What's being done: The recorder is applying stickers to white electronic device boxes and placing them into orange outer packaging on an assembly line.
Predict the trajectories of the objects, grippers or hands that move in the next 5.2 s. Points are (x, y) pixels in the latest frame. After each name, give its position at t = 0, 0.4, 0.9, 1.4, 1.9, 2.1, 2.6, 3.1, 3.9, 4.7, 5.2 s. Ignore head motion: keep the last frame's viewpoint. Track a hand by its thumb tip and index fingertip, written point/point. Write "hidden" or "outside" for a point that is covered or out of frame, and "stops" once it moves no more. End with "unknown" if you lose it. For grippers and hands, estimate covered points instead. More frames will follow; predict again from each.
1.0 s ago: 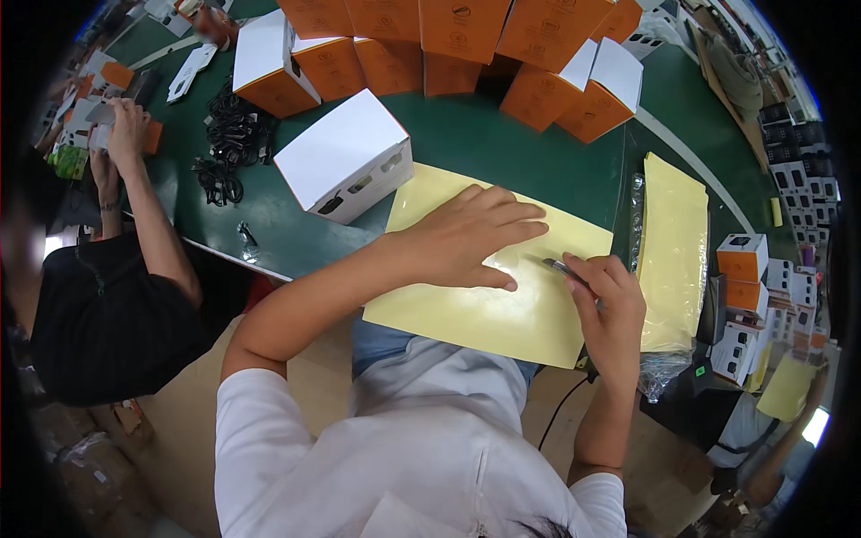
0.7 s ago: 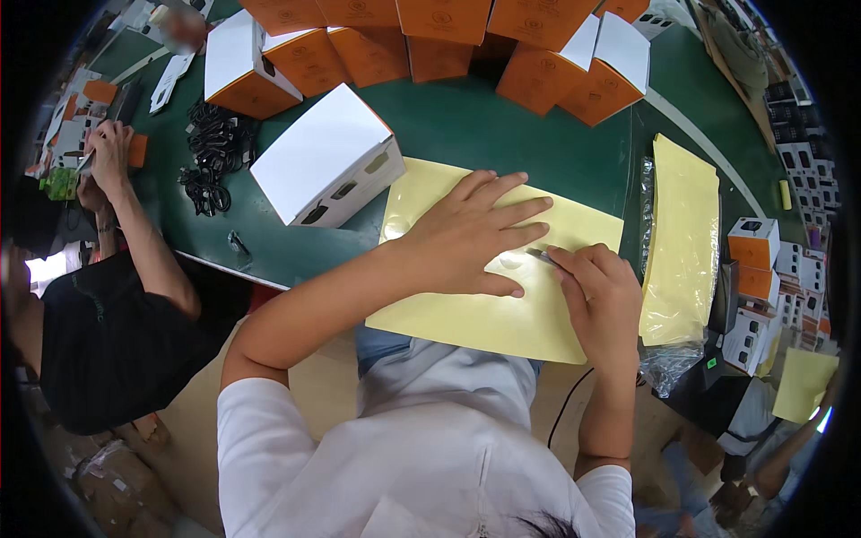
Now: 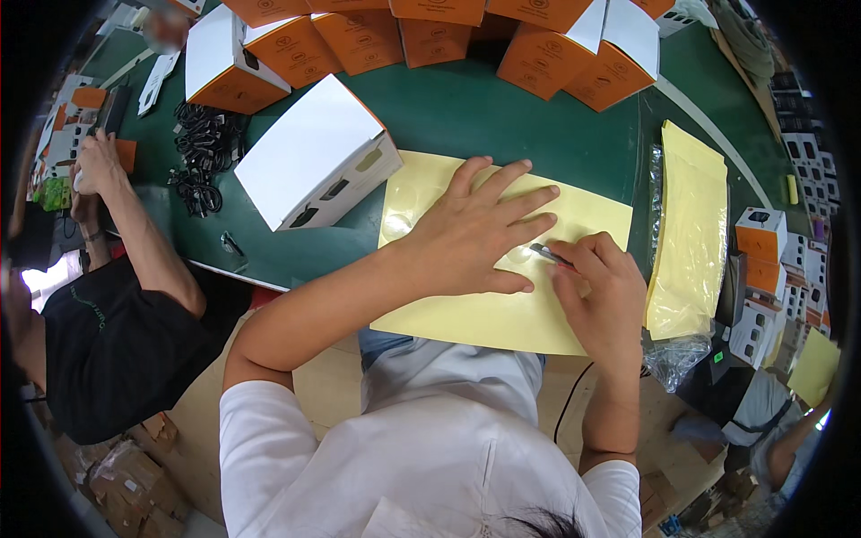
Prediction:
white and orange product box: (318, 155) (318, 155) (318, 155) (360, 183) (450, 267) (459, 278) (466, 290) (472, 283) (361, 156) stops
small red utility knife: (558, 260) (576, 254) (652, 280) (612, 260) (582, 248) (584, 255) (606, 341) (553, 319) (571, 222) (556, 204) (566, 209)
left hand: (527, 285)/(548, 221) (538, 281)/(555, 214) (440, 263)/(443, 253) (354, 209)/(342, 164) (441, 284)/(447, 225) (449, 296)/(454, 240) (456, 307)/(456, 259) (461, 306)/(467, 262) (501, 235)/(519, 178) (500, 232)/(514, 157) (506, 230)/(514, 153)
right hand: (557, 268)/(557, 249) (551, 249)/(570, 248) (618, 265)/(633, 271) (555, 261)/(585, 255) (523, 244)/(568, 240) (528, 255)/(578, 247) (537, 292)/(555, 272) (502, 300)/(505, 276) (567, 227)/(566, 215) (541, 207)/(548, 199) (534, 207)/(558, 207)

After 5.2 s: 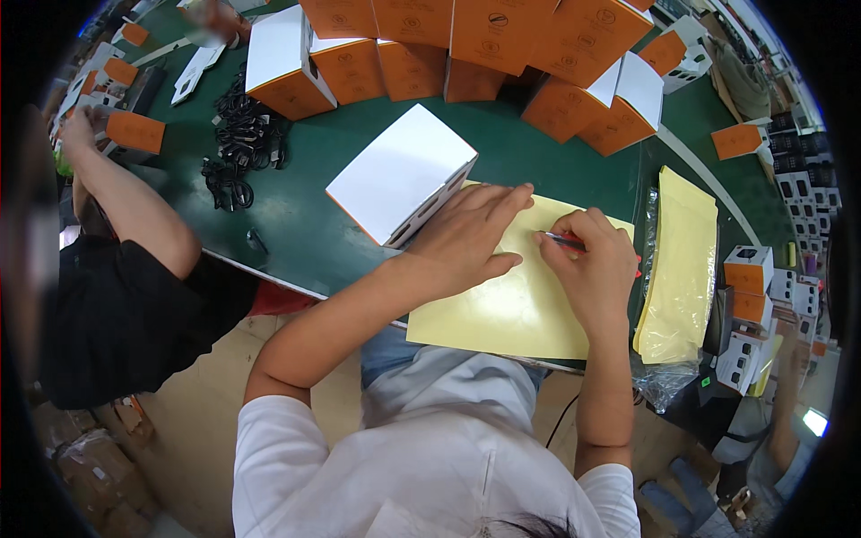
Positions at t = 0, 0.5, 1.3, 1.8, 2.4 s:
white and orange product box: (402, 176) (419, 162) (424, 213) (427, 242) (334, 148)
small red utility knife: (570, 242) (615, 280) (574, 297) (603, 255) (594, 246)
left hand: (514, 259)/(529, 190) (418, 198)/(422, 138) unknown
right hand: (543, 239)/(563, 240) (581, 270)/(599, 271) (532, 295)/(558, 288) (563, 271)/(608, 265) (586, 252)/(595, 239)

